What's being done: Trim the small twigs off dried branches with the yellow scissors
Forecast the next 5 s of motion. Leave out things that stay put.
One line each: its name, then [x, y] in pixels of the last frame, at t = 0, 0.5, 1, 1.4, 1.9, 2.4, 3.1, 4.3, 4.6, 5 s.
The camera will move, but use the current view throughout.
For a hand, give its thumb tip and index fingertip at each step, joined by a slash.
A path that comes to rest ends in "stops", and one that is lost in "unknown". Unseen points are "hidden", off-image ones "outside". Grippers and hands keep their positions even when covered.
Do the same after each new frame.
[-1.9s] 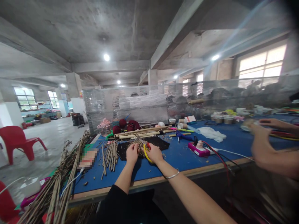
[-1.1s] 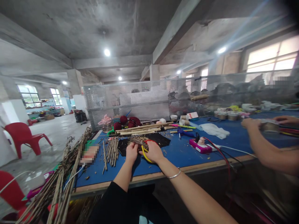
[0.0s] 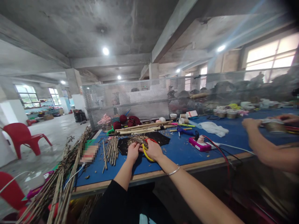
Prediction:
left hand: [141, 143]/[142, 144] [140, 143]/[141, 144] [139, 143]/[139, 144] [139, 144]/[138, 145] [137, 144]/[138, 145] [138, 143]/[137, 143] [137, 141]/[136, 140] [138, 142]/[137, 141] stops

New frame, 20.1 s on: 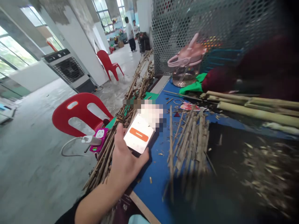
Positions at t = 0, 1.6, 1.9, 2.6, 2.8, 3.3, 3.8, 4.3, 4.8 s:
left hand: [146, 148]/[120, 125] [149, 146]/[132, 124] [163, 161]/[144, 130] outside [243, 147]/[222, 137] [228, 180]/[197, 153] [192, 148]/[183, 144] [192, 151]/[185, 136] outside

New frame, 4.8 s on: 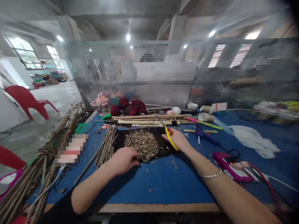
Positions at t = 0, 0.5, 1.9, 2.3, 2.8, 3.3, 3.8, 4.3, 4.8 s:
yellow-handled scissors: [168, 132] [171, 137] [165, 145] [170, 143] [168, 142] [177, 147] [165, 137] [177, 134] [175, 137]
black cloth: [145, 144] [145, 144] [145, 144] [145, 144] [142, 146] [149, 155] [149, 155] [153, 154] [152, 154]
left hand: [138, 161]/[137, 161] [151, 165]/[152, 162] [108, 142]/[105, 138] [118, 150]/[111, 150] [116, 154]/[116, 155] [114, 155]/[111, 155] [102, 149]/[102, 146] [117, 139]/[116, 140] [114, 141]/[115, 139]
right hand: [163, 136]/[168, 138] [164, 140]/[170, 142] [161, 146]/[165, 145] [169, 148]/[172, 145] [174, 148]/[172, 145] [176, 154]/[180, 152] [161, 142]/[168, 143] [174, 139]/[179, 139] [175, 141]/[178, 139]

